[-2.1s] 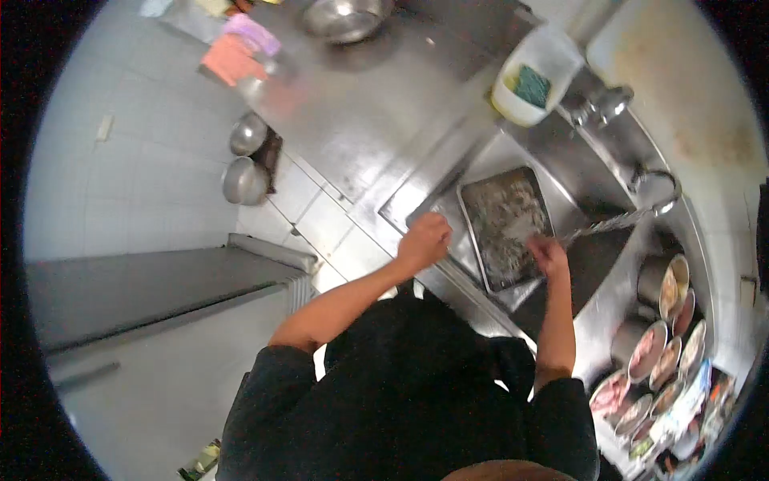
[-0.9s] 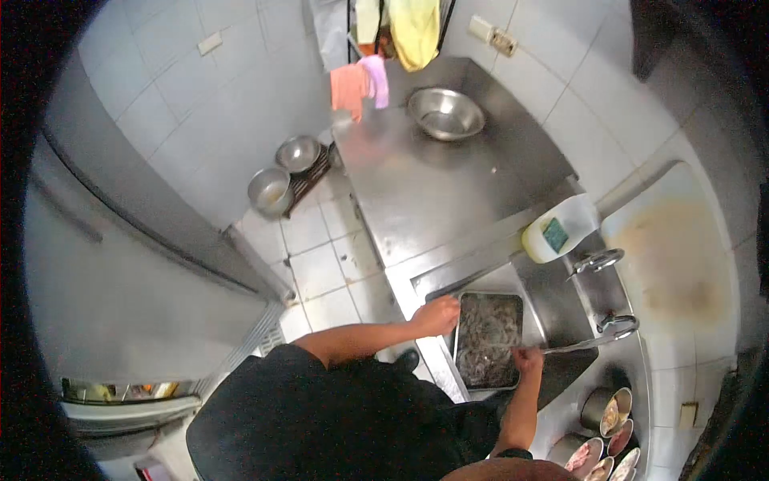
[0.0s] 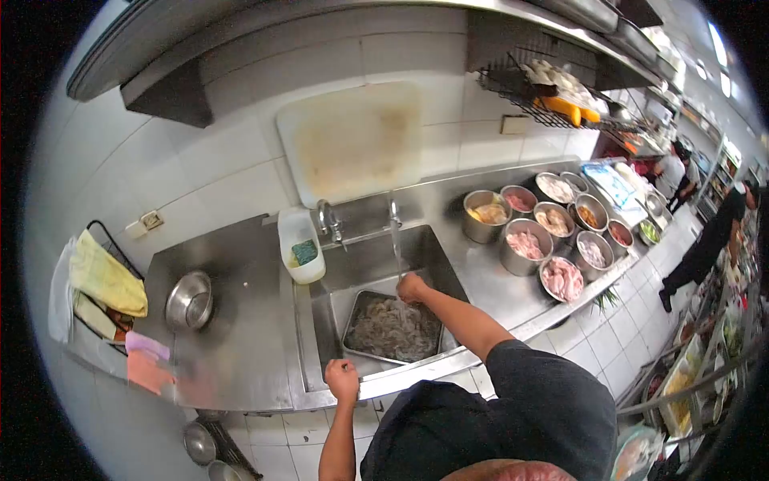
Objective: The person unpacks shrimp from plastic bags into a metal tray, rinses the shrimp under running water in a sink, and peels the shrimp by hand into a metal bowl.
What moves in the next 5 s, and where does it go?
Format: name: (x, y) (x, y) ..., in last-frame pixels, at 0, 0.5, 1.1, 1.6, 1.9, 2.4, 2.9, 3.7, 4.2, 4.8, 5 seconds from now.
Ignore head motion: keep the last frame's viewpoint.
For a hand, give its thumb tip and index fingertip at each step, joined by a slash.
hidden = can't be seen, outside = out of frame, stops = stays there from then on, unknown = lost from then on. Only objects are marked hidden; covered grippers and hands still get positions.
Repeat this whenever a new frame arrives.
left hand: (348, 365)/(347, 365) (347, 365)/(347, 365) (346, 361)/(343, 361) (423, 336)/(419, 337) (421, 336)/(417, 339) (433, 335)/(432, 334) (411, 342)/(409, 340) (394, 326)/(395, 327) (406, 293)/(407, 293) (350, 311)/(341, 313) (350, 313)/(344, 318)
right hand: (405, 295)/(406, 291) (417, 293)/(417, 291) (506, 303)/(499, 300) (606, 203)/(604, 200) (586, 227)/(583, 224) (513, 274)/(510, 273) (409, 272)/(405, 266) (402, 283)/(401, 285) (398, 234)/(396, 224) (434, 305)/(437, 315) (442, 314)/(442, 325)

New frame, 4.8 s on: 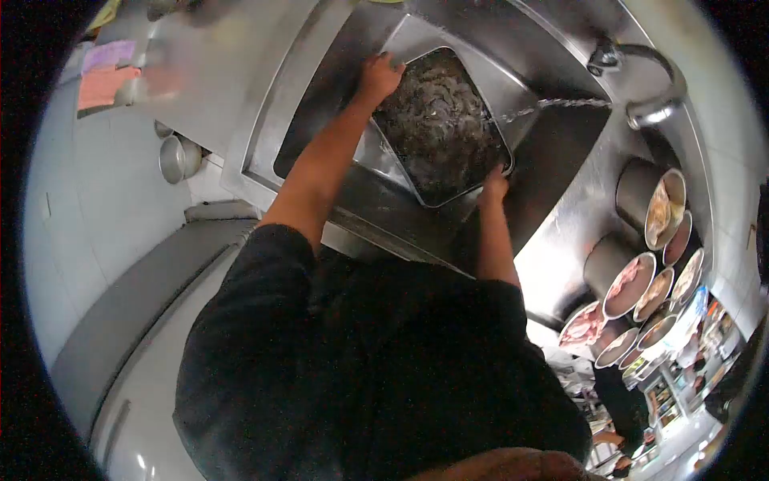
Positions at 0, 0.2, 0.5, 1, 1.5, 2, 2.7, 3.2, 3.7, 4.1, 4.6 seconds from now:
rectangular metal tray of shrimp: (440, 125) (441, 125) (438, 130) (439, 133) (432, 149) (367, 146) (209, 88) (181, 81) (215, 65) (220, 68) (199, 61)
left hand: (405, 67)/(393, 58) (407, 63)/(394, 61) (394, 70)/(383, 74) (366, 74)/(362, 85) (333, 74)/(339, 83) (241, 94)/(255, 99) (142, 87)/(148, 87) (133, 93)/(139, 90) (162, 77)/(166, 76) (161, 69)/(167, 71) (141, 84)/(144, 79)
right hand: (504, 159)/(495, 165) (500, 171)/(487, 174) (502, 167)/(493, 173) (534, 165)/(520, 170) (562, 202)/(543, 202) (531, 174)/(518, 171) (305, 32)/(318, 41) (227, 19)/(250, 29) (275, 2)/(299, 12) (292, 7)/(308, 20) (167, 56)/(173, 45)

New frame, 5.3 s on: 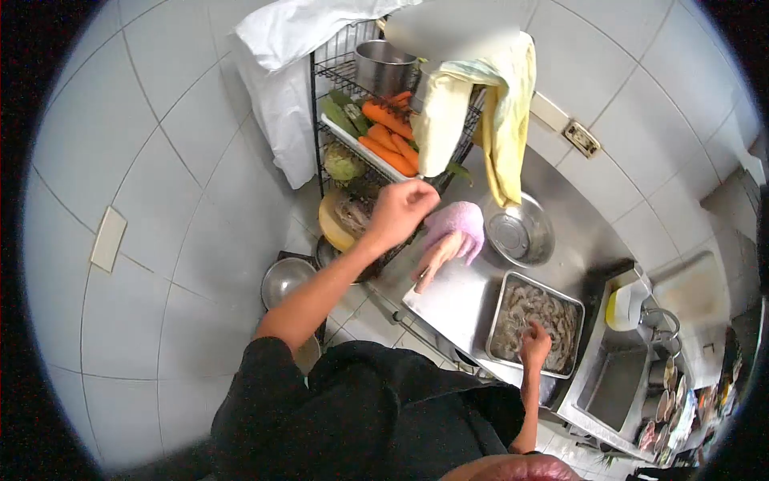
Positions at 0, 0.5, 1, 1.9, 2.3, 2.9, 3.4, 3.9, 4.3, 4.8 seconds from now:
small deep steel bowl: (386, 67) (390, 67) (375, 61) (509, 315) (483, 298) (476, 294) stops
raw grey shrimp: hidden hidden hidden hidden hidden (536, 302) (487, 293) (485, 293) (483, 287) (485, 297)
left hand: (436, 200)/(435, 198) (389, 74)/(383, 53) (375, 52)/(360, 46) (486, 337)/(490, 330) (470, 328)/(472, 318) (531, 305)/(533, 295) (485, 292)/(485, 287) (479, 293)/(480, 292) (481, 281)/(481, 278) (483, 286)/(485, 287)
right hand: (529, 333)/(531, 323) (527, 376)/(531, 369) (517, 407)/(521, 403) (525, 317)/(527, 315) (529, 317)/(532, 316) (535, 309)/(538, 303) (489, 299)/(487, 294) (492, 296)/(488, 291) (492, 290)/(488, 283) (485, 302)/(487, 297)

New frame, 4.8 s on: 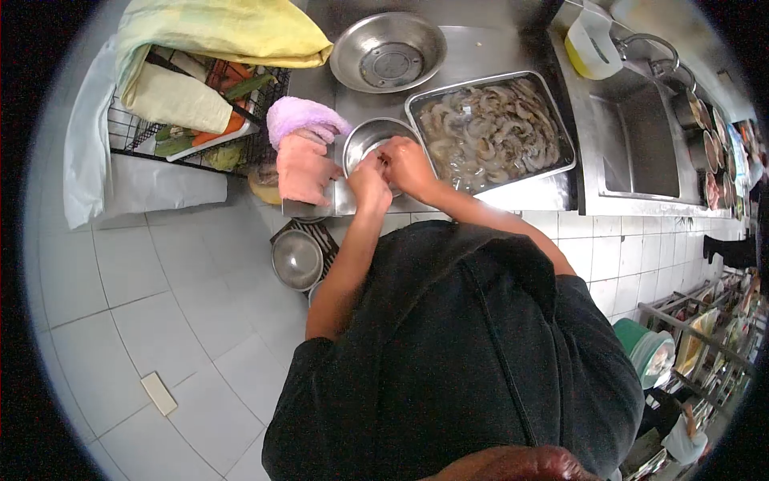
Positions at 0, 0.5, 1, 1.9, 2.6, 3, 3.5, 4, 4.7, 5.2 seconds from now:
raw grey shrimp: (382, 159) (366, 156) (371, 154) (369, 157) (391, 153) (386, 155) (392, 159) (372, 152) (366, 162) (369, 153)
left hand: (371, 150)/(378, 146) (359, 148)/(364, 143) (365, 164)/(365, 153) (362, 158)/(361, 156) (384, 157)/(382, 154) (387, 160)/(385, 160) (381, 155)/(383, 145) (378, 159)/(374, 145) (357, 166)/(354, 155) (373, 161)/(368, 149)
right hand: (384, 165)/(382, 158) (372, 162)/(371, 154) (377, 153)/(370, 143) (381, 166)/(370, 155) (404, 155)/(389, 139) (403, 153)/(387, 137) (401, 162)/(390, 148) (390, 166)/(385, 161) (384, 162)/(377, 155) (382, 166)/(382, 163)

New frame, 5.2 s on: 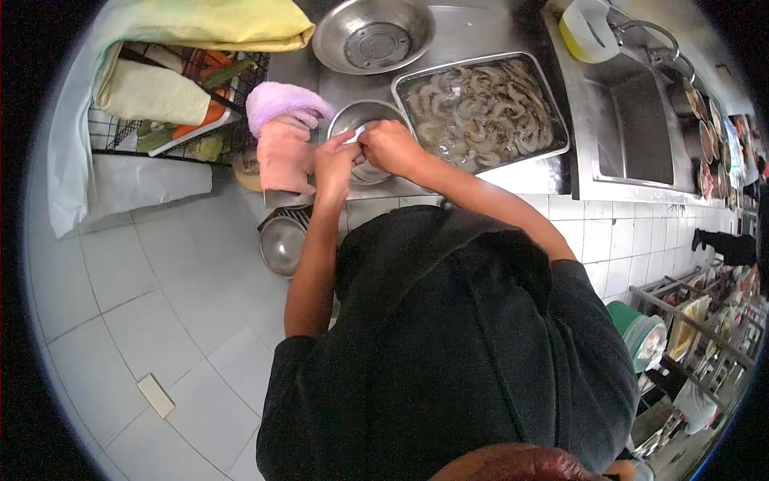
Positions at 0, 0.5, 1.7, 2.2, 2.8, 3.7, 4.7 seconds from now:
raw grey shrimp: (354, 137) (355, 136) (363, 143) (350, 152) (352, 144) (348, 127) hidden
left hand: (358, 145)/(353, 134) (352, 151)/(348, 139) (359, 151)/(356, 141) (346, 157)/(341, 146) (350, 153)/(347, 145) (343, 130)/(337, 120) (454, 124)/(452, 122)
right hand: (368, 150)/(368, 148) (371, 126)/(367, 122) (370, 138)/(367, 130) (375, 134)/(371, 125) (361, 147)/(359, 140) (387, 149)/(375, 139) (489, 142)/(484, 132)

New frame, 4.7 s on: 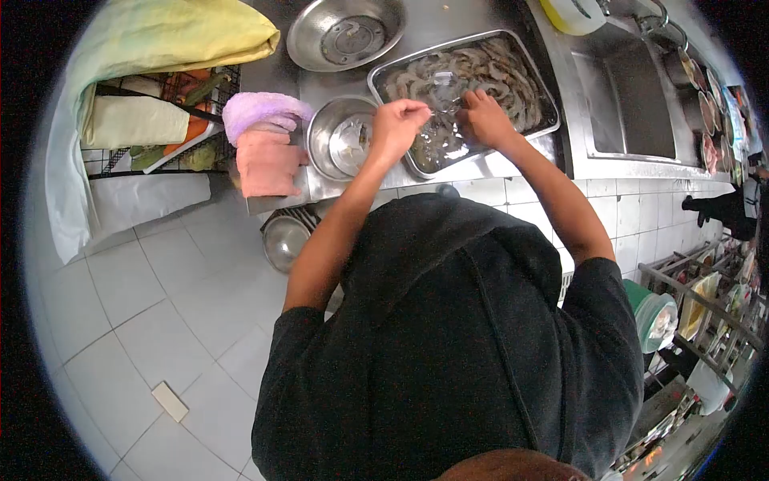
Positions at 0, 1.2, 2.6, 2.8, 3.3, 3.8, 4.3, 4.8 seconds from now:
raw grey shrimp: hidden (332, 118) (319, 159) (325, 154) (312, 147) (297, 142) (310, 155) (315, 145)
left hand: (429, 112)/(427, 109) (334, 127)/(332, 118) (311, 150)/(316, 140) (317, 144)/(324, 136) (315, 143)/(327, 139) (312, 153)/(317, 138) (310, 167)/(313, 148) (303, 152)/(306, 144)
right hand: (471, 126)/(465, 116) (344, 139)/(345, 131) (318, 162)/(312, 157) (325, 150)/(321, 140) (321, 161)/(325, 153) (307, 154)/(314, 147) (314, 141)/(316, 137) (321, 145)/(311, 129)

